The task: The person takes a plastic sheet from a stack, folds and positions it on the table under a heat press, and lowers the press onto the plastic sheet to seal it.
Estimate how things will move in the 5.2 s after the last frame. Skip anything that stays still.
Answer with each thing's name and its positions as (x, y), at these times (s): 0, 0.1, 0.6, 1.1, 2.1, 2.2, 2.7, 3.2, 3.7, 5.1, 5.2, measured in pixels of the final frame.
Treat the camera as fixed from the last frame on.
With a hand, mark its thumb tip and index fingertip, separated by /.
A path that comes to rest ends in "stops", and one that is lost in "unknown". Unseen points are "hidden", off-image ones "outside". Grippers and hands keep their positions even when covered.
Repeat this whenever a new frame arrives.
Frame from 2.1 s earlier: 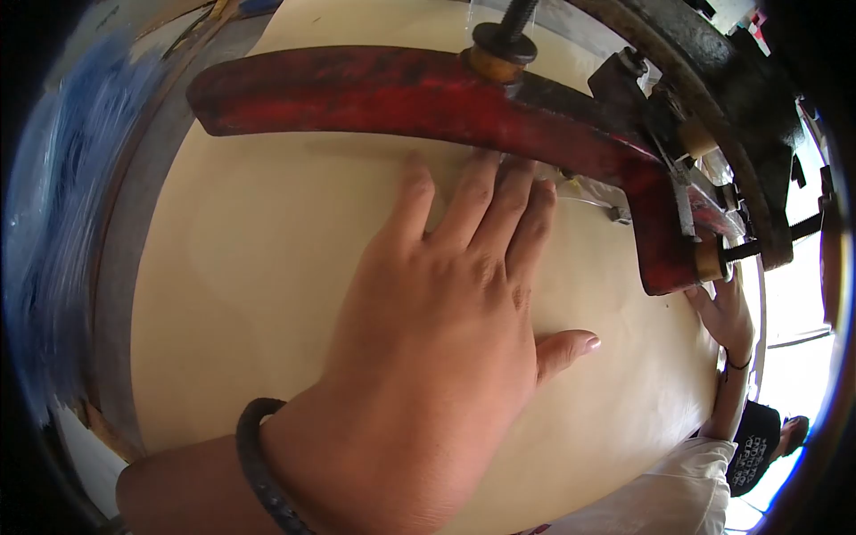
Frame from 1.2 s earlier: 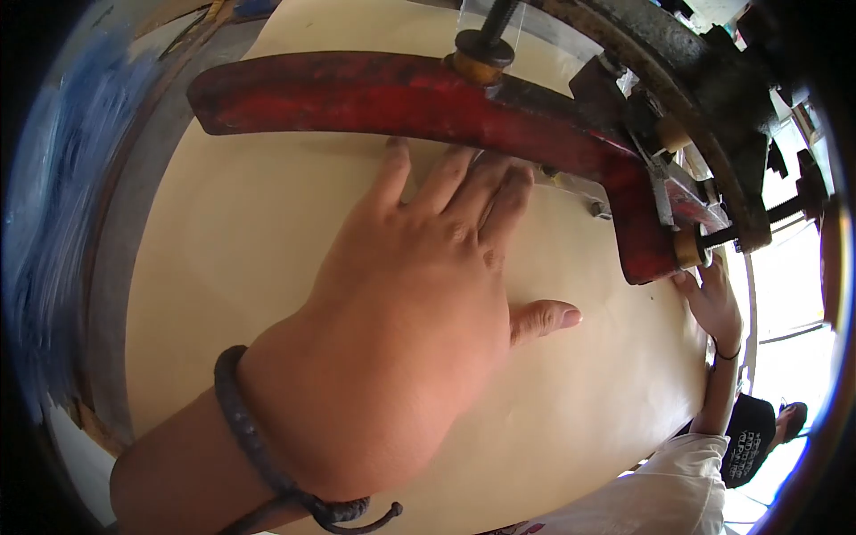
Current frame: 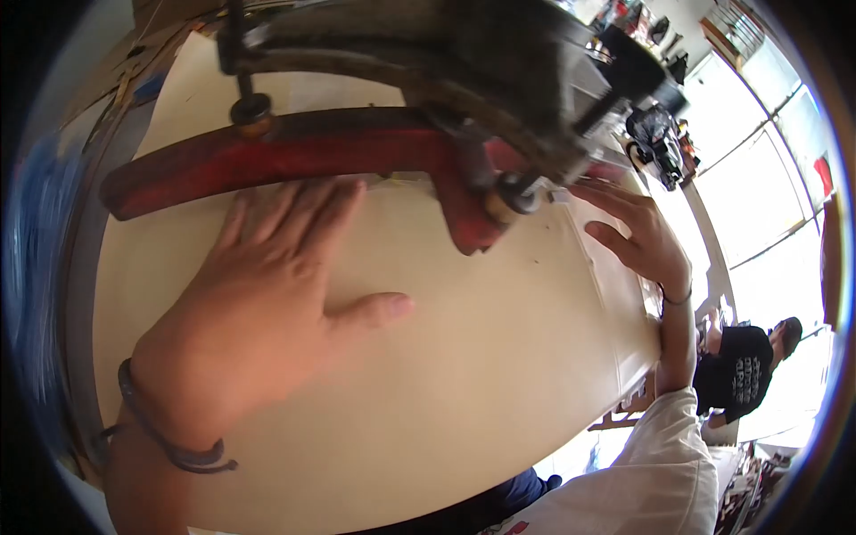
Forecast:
clear plastic sheet: (395, 179) (407, 184) (375, 176) (377, 173) (383, 179) (381, 179) (405, 179) (411, 178) (398, 171) (351, 181) (355, 181)
left hand: (382, 304)/(340, 177) (389, 305)/(351, 184) (364, 307)/(331, 173) (363, 312)/(328, 177) (357, 312)/(317, 184) (360, 315)/(316, 187) (354, 315)/(301, 194) (347, 317)/(299, 203) (363, 289)/(290, 204) (310, 237)/(279, 190) (320, 235)/(294, 186)
right hand: (590, 226)/(577, 185) (590, 227)/(579, 193) (566, 215)/(555, 179) (569, 220)/(556, 187) (572, 214)/(564, 186) (572, 212)/(564, 185) (587, 218)/(590, 205) (592, 215)/(595, 206) (547, 253)/(539, 213) (466, 284)/(471, 227) (465, 282)/(470, 225)

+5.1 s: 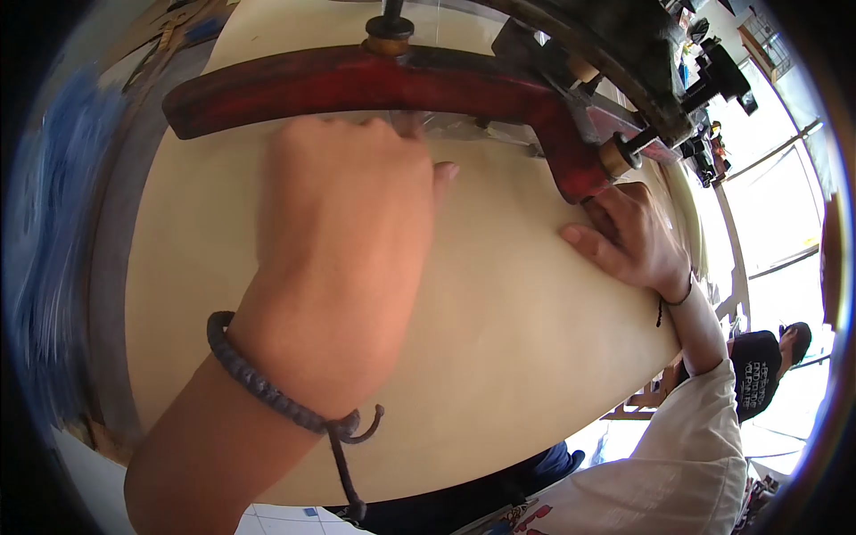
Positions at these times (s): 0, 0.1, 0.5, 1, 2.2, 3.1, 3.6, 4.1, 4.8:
clear plastic sheet: (475, 130) (478, 130) (492, 137) (510, 135) (507, 134) (477, 131) (477, 132) (484, 130) (486, 132)
left hand: (437, 176)/(398, 127) (448, 175)/(416, 125) (469, 161)/(433, 135) (480, 162)/(464, 125) (465, 169)/(476, 154) (402, 200)/(401, 146) (388, 198)/(401, 131) (392, 203)/(383, 205) (390, 198)/(376, 200)
right hand: (566, 240)/(569, 190) (566, 237)/(568, 187) (556, 224)/(566, 187) (624, 207)/(621, 156) (611, 200)/(614, 172) (560, 173)/(563, 143) (558, 172)/(568, 128) (567, 175)/(566, 155) (579, 178)/(571, 160)

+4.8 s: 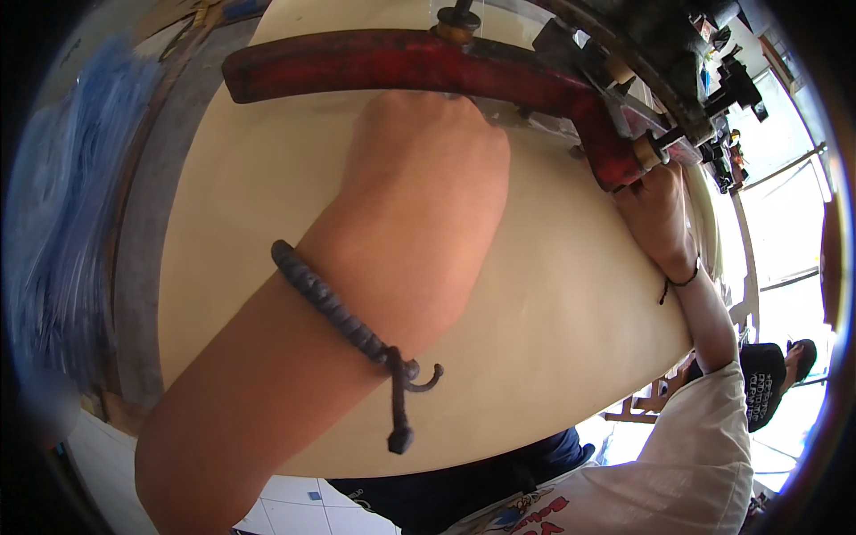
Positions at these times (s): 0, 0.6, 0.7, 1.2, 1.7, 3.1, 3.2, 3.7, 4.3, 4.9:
small gray metal block: hidden hidden hidden (648, 190) (617, 193) (629, 232) stops
left hand: (443, 174)/(428, 175) (452, 168)/(440, 139) (452, 167)/(440, 139) (448, 172)/(439, 171) (447, 173)/(460, 115) (443, 163)/(465, 98) (448, 167)/(459, 101) (442, 164)/(465, 98) (451, 165)/(461, 100) (451, 166)/(457, 104)
right hand: (608, 171)/(602, 154) (610, 172)/(603, 156) (611, 169)/(603, 153) (626, 181)/(619, 159) (619, 204)/(602, 180) (626, 235)/(623, 209) (627, 239)/(626, 212) (627, 242)/(626, 220) (626, 250)/(624, 223) (629, 252)/(623, 223)

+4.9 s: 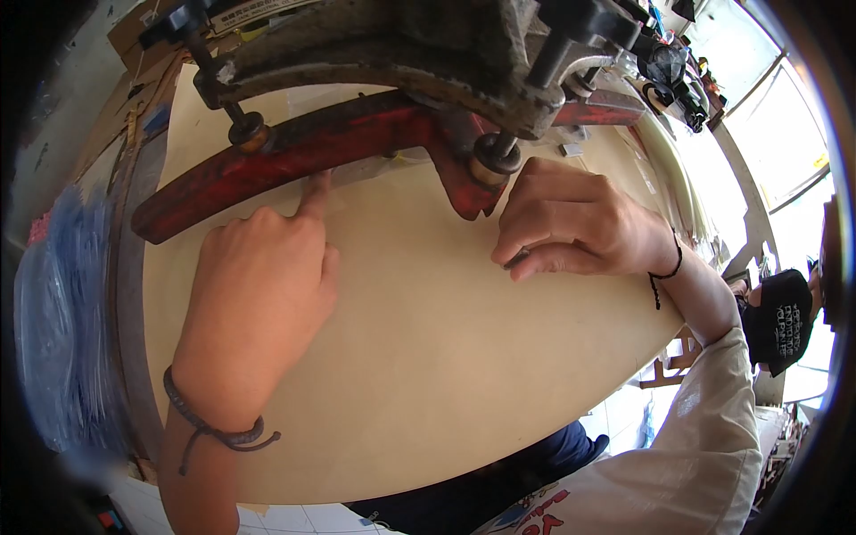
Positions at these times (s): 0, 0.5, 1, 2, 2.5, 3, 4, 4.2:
small gray metal block: (516, 259) (510, 247) (523, 256) (509, 263) (505, 268) (539, 364) hidden hidden
clear plastic sheet: (377, 167) (378, 166) (379, 167) (368, 164) (367, 170) (385, 163) (509, 143) (509, 143)
left hand: (310, 248)/(310, 180) (311, 250)/(312, 179) (304, 248)/(313, 174) (300, 245)/(311, 174) (300, 247)/(316, 175) (301, 256)/(316, 172) (303, 257)/(347, 165) (304, 249)/(347, 165)
right hand: (520, 280)/(502, 250) (513, 264)/(503, 249) (525, 267)/(521, 259) (518, 284)/(493, 262) (515, 281)/(495, 264) (558, 374)/(528, 369) (618, 235)/(580, 138) (619, 227)/(583, 134)

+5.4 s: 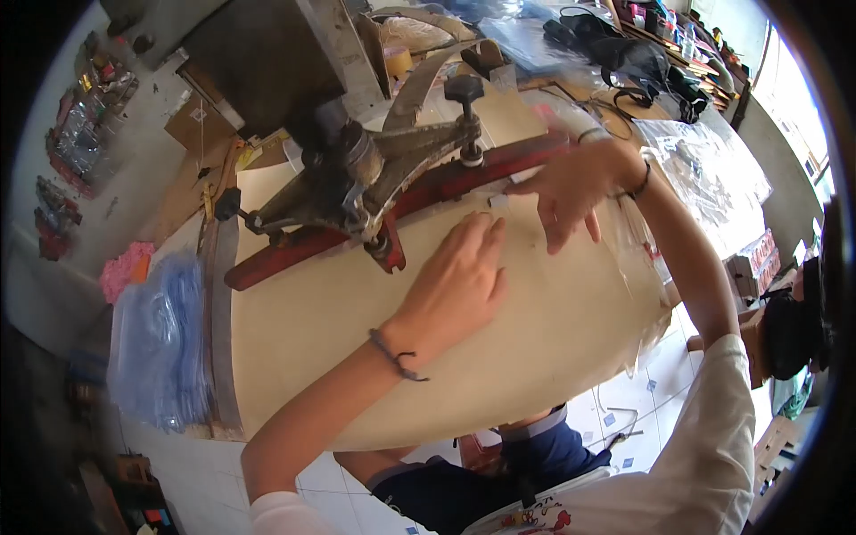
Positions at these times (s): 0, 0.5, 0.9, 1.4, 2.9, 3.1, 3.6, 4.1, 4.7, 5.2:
small gray metal block: hidden (555, 242) (556, 242) (559, 244) (557, 244) (555, 245) hidden hidden (586, 239) (579, 241)
clear plastic sheet: (441, 210) (450, 202) (449, 202) (450, 204) (456, 199) (456, 201) (452, 200) (445, 205) (440, 207) (431, 208)
left hand: (499, 272)/(501, 226) (517, 252)/(496, 190) (517, 252)/(493, 184) (514, 254)/(490, 179) (513, 252)/(499, 184) (518, 251)/(498, 190) (511, 241)/(501, 184) (513, 227)/(507, 179) (515, 221)/(507, 181) (516, 223)/(502, 184)
right hand: (557, 252)/(514, 178) (556, 252)/(523, 186) (558, 251)/(520, 188) (561, 254)/(525, 194) (555, 253)/(525, 192) (556, 253)/(525, 193) (559, 257)/(525, 194) (562, 257)/(534, 204) (590, 266)/(560, 227) (584, 267)/(560, 232)

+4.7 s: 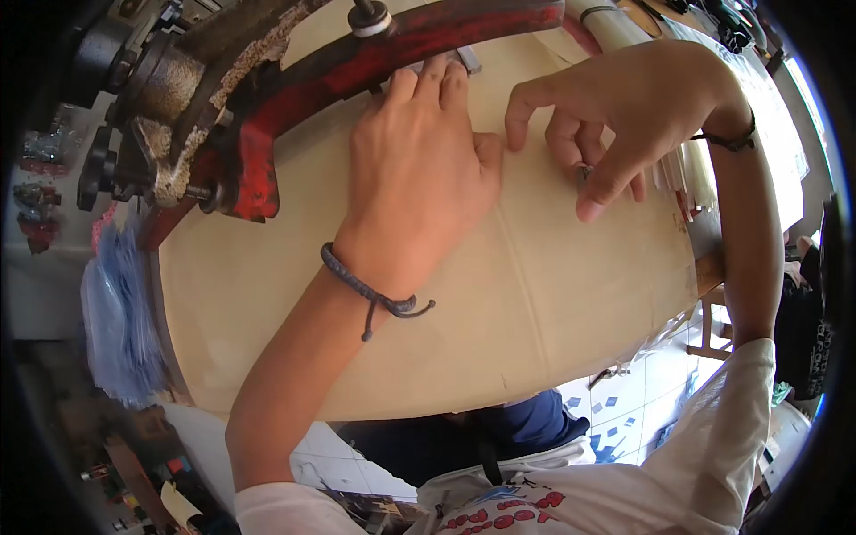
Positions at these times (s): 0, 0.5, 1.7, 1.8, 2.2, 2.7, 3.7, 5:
clear plastic sheet: (345, 114) (334, 117) (343, 110) (341, 110) (351, 112) (355, 107) (311, 130) (319, 128)
left hand: (462, 130)/(450, 66) (466, 131)/(444, 72) (459, 133)/(451, 73) (457, 131)/(451, 69) (451, 134)/(461, 74) (451, 135)/(455, 80) (416, 267)/(414, 233) (236, 239)/(238, 188)
right hand: (585, 223)/(541, 143) (575, 224)/(541, 150) (559, 164)/(499, 63) (559, 164)/(498, 65) (562, 168)/(510, 78) (563, 168)/(514, 82) (587, 187)/(570, 151) (490, 168)/(449, 78)

